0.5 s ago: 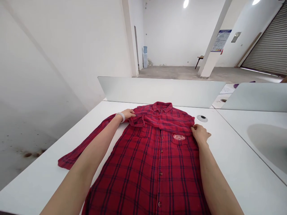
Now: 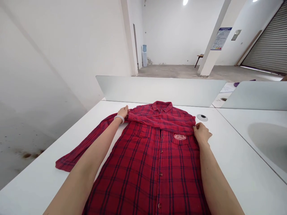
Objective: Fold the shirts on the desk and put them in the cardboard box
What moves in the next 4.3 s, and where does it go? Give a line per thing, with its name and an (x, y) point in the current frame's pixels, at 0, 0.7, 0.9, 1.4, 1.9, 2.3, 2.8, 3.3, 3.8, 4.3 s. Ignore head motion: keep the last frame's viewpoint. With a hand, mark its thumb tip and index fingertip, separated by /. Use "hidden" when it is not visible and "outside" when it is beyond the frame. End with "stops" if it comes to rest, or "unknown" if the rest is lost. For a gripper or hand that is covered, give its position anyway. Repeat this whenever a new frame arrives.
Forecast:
red plaid shirt: (155, 153) (156, 153) (156, 153) (155, 154) (157, 152) (151, 148) (153, 146) (156, 147) (157, 148) (158, 150)
left hand: (130, 108)/(130, 112) (133, 113)/(133, 108) (134, 115)/(134, 112) (128, 113)/(129, 111) (170, 115)/(171, 114) (197, 117)/(193, 118) (200, 116)/(197, 117) (186, 115)/(186, 112) (178, 114)/(176, 115) (158, 114)/(156, 116)
right hand: (195, 127)/(195, 127) (198, 128)/(197, 128) (198, 125)/(197, 123) (184, 125)/(186, 121) (186, 124)/(187, 122) (196, 136)/(195, 134) (199, 134)/(195, 134) (198, 134)/(194, 133) (195, 135)/(190, 134) (179, 133)/(179, 133)

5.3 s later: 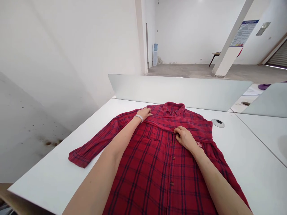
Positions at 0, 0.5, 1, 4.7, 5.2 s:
red plaid shirt: (165, 155) (165, 154) (166, 155) (171, 159) (168, 155)
left hand: (152, 114)/(151, 113) (123, 112)/(121, 112) (93, 133)/(90, 136) (179, 108)/(180, 104) (145, 125)/(139, 110)
right hand: (178, 134)/(174, 134) (178, 134)/(174, 134) (168, 130)/(167, 130) (174, 98)/(172, 99) (181, 101)/(181, 99)

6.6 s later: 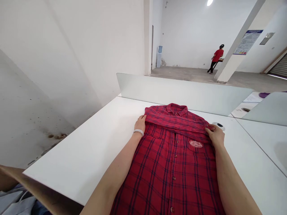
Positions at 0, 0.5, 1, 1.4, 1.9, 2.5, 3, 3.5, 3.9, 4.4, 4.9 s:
red plaid shirt: (172, 153) (173, 152) (172, 153) (173, 152) (175, 153) (173, 153) (172, 153) (171, 153) (172, 153) (173, 160) (173, 160)
left hand: (142, 121)/(147, 115) (143, 121)/(148, 115) (141, 121)/(145, 119) (143, 123)/(144, 120) (150, 122)/(150, 118) (150, 122)/(149, 117) (151, 122)/(150, 118) (153, 124)/(151, 117) (153, 124)/(151, 117) (149, 136)/(151, 129) (139, 189)/(146, 171)
right hand: (205, 128)/(207, 126) (162, 108)/(161, 110) (144, 107)/(144, 108) (146, 106)/(146, 107) (185, 122)/(187, 118) (205, 126)/(205, 130) (206, 129)/(206, 128) (190, 125)/(194, 121) (192, 125)/(194, 120) (240, 209)/(227, 187) outside/(237, 207)

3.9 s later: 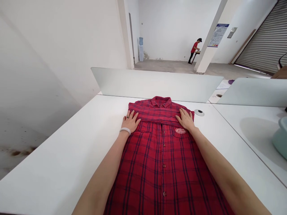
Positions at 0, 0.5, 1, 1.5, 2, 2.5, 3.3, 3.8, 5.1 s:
red plaid shirt: (161, 145) (163, 150) (163, 150) (163, 150) (163, 150) (163, 150) (163, 150) (165, 154) (163, 153)
left hand: (140, 119)/(138, 113) (136, 132)/(137, 124) (131, 186)/(137, 167) outside/(134, 211) outside outside outside outside outside
right hand: (177, 115)/(179, 110) (218, 178)/(208, 163) (221, 200)/(216, 177) outside outside outside outside outside outside/(215, 208)

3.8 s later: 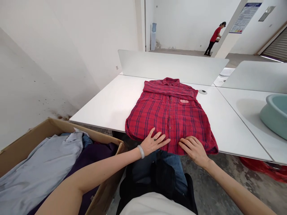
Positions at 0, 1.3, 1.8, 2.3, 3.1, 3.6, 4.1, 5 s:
red plaid shirt: (170, 113) (168, 110) (169, 106) (174, 95) (170, 99) (167, 95) (167, 95) (170, 100)
left hand: (159, 143)/(170, 141) (136, 130)/(139, 130) (140, 108)/(140, 113) (151, 66)/(151, 69) (158, 77)/(158, 76) (159, 73)/(161, 72) (157, 73)/(158, 73) (147, 80)/(144, 78)
right hand: (183, 147)/(177, 144) (203, 131)/(196, 131) (204, 114)/(199, 117) (198, 72)/(197, 78) (182, 81)/(181, 81) (161, 77)/(159, 79) (168, 77)/(165, 79) (190, 81)/(190, 83)

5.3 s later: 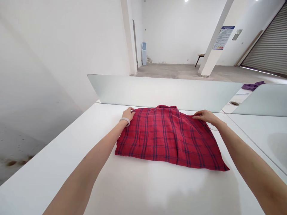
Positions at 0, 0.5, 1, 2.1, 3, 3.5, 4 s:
red plaid shirt: (169, 136) (168, 136) (166, 134) (175, 161) outside stops
left hand: (134, 112)/(134, 111) (131, 113)/(131, 111) (128, 121)/(125, 114) (119, 178)/(125, 166) outside/(190, 201) (200, 200)/(186, 169) (198, 167)/(182, 147)
right hand: (192, 117)/(194, 118) (199, 116)/(199, 117) (202, 125)/(203, 125) (246, 195)/(234, 184) outside/(198, 210) outside/(234, 191) (232, 190)/(231, 173)

